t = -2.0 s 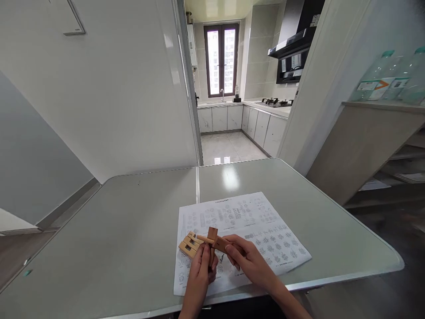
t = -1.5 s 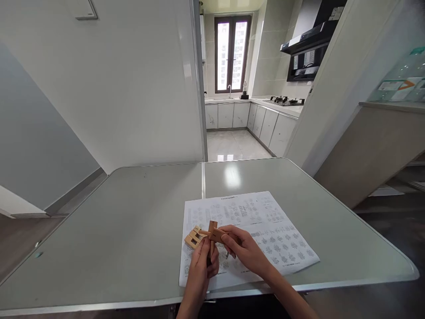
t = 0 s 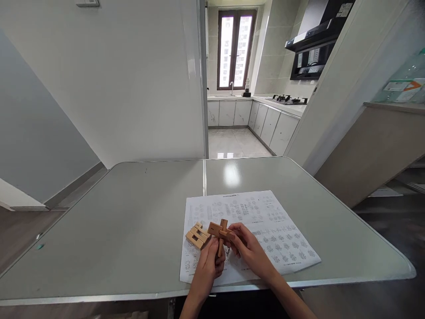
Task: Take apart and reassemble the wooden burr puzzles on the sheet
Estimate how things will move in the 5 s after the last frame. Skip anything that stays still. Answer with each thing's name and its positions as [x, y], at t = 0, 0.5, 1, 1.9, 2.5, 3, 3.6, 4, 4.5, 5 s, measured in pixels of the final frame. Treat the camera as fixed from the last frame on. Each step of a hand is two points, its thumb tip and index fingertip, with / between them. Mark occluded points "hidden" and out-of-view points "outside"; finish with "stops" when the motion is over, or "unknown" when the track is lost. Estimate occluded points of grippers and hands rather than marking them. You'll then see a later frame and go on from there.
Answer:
dark wooden cross puzzle: [222, 233] [227, 227] [227, 233] [261, 199] [270, 193] [272, 194] stops
light wooden burr puzzle: [198, 236] [198, 236] [198, 236] [198, 236] [198, 236] [198, 236] [198, 236] [200, 235] [233, 230] [234, 235]
left hand: [218, 238]/[223, 252] [218, 238]/[224, 250] [222, 243]/[227, 254] [219, 238]/[223, 253] [220, 238]/[222, 254] [219, 238]/[221, 253] [184, 248]/[184, 261] [194, 258]/[191, 260] [194, 259]/[191, 260] [200, 255]/[198, 255]
right hand: [230, 232]/[228, 235] [236, 231]/[233, 233] [235, 236]/[233, 237] [265, 201]/[264, 205] [269, 196]/[267, 195] [273, 197]/[273, 197] [215, 243]/[214, 227] [201, 244]/[201, 224] [234, 237]/[238, 221] [235, 247]/[238, 228]

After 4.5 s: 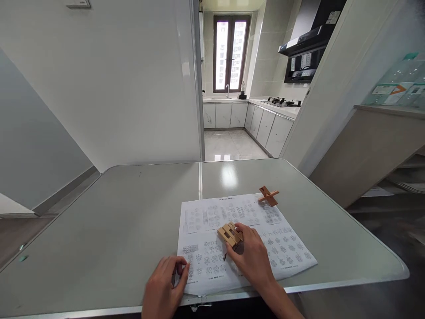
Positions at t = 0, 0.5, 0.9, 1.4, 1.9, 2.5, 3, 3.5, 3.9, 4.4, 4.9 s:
light wooden burr puzzle: [230, 235] [230, 240] [232, 240] [230, 239] [225, 237] [214, 215] [210, 211] [219, 220] [223, 222] [222, 217] [223, 222]
light notched wooden bar: hidden hidden hidden hidden [237, 244] [242, 238] [240, 235] [234, 232] [229, 228] [233, 223] [234, 224]
left hand: [189, 267]/[186, 267] [195, 262]/[193, 263] [218, 261]/[217, 242] [233, 256]/[234, 225] [230, 257]/[230, 228] [213, 219]/[219, 209] [205, 206]/[216, 206] [215, 215]/[224, 212] [222, 222]/[230, 224] [221, 219]/[229, 223] [224, 227]/[232, 224]
right hand: [231, 242]/[234, 226] [231, 253]/[235, 232] [243, 256]/[238, 239] [241, 256]/[237, 241] [239, 257]/[237, 244] [242, 247]/[243, 242] [242, 241]/[241, 240] [240, 229]/[234, 222] [232, 222]/[224, 218] [236, 227]/[233, 218] [235, 231]/[234, 224]

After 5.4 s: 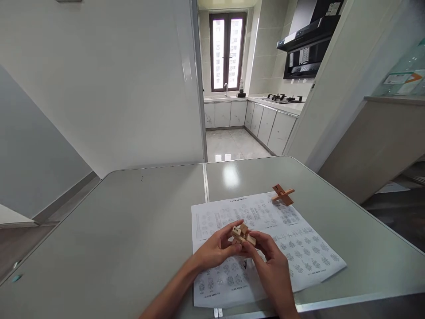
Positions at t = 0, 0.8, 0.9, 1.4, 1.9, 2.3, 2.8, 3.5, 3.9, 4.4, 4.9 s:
light wooden burr puzzle: [242, 235] [242, 242] [242, 242] [243, 243] [229, 224] [227, 223] [231, 224] [232, 223] [233, 225] [233, 224] [235, 228]
light notched wooden bar: hidden hidden hidden hidden [241, 245] [242, 245] [250, 236] [253, 240] [250, 235] [245, 236] [242, 238]
left hand: [244, 249]/[247, 221] [246, 264]/[250, 234] [246, 266]/[251, 235] [248, 270]/[249, 235] [236, 235]/[231, 220] [234, 232]/[230, 220] [238, 242]/[232, 217] [240, 242]/[231, 217] [241, 243]/[233, 219] [240, 244]/[233, 219] [245, 250]/[236, 222]
right hand: [247, 242]/[249, 236] [248, 244]/[253, 240] [248, 243]/[254, 240] [251, 240]/[254, 242] [244, 254]/[248, 248] [244, 255]/[243, 251] [262, 245]/[251, 237] [258, 244]/[245, 242] [257, 246]/[248, 237] [262, 237]/[248, 237] [254, 239]/[244, 235]

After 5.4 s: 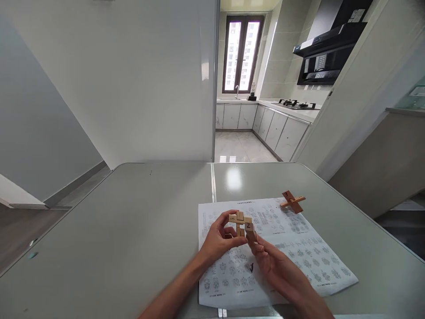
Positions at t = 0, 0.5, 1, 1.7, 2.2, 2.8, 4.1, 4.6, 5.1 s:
light wooden burr puzzle: [241, 222] [241, 224] [245, 230] [248, 236] [249, 236] [253, 244] [287, 211] stops
left hand: [248, 242]/[239, 213] [249, 244]/[240, 216] [253, 251]/[244, 220] [257, 260]/[247, 226] [259, 259]/[249, 225] [259, 269]/[253, 232] [204, 197]/[205, 196] [202, 199]/[203, 199] [203, 199]/[204, 200]
right hand: [255, 238]/[253, 232] [249, 236]/[251, 229] [260, 230]/[249, 228] [257, 230]/[245, 231] [259, 234]/[251, 226] [260, 239]/[249, 243] [284, 209]/[284, 213] [242, 201]/[240, 207] [234, 204]/[234, 211]

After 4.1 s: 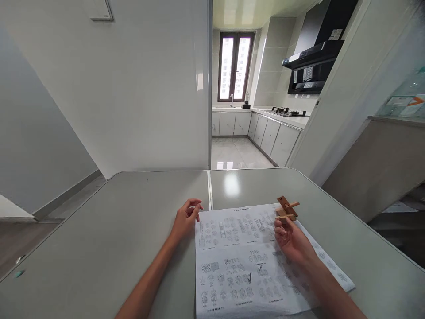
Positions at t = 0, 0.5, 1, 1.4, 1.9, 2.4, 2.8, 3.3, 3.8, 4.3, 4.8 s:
right hand: [281, 215]/[281, 220] [239, 208]/[238, 215] [231, 212]/[231, 219] stops

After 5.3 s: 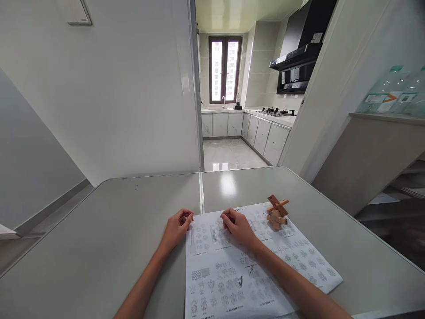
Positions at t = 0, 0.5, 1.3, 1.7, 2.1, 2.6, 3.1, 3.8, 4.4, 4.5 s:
dark wooden cross puzzle: [278, 206] [278, 206] [279, 199] [247, 191] [213, 218] [209, 226] [207, 224] [207, 225] stops
left hand: [194, 215]/[194, 218] [194, 214]/[194, 217] [193, 214]/[193, 216] [192, 212]/[193, 215] [211, 230]/[207, 211] [213, 244]/[210, 211] [214, 240]/[208, 210] [212, 239]/[209, 213] [214, 242]/[209, 217] [216, 242]/[209, 216]
right hand: [221, 214]/[222, 221] [251, 194]/[265, 186] [255, 196]/[267, 190] [240, 202]/[236, 194] [222, 229]/[215, 236] [222, 237]/[218, 249] [217, 228]/[215, 224] [217, 227]/[213, 230] stops

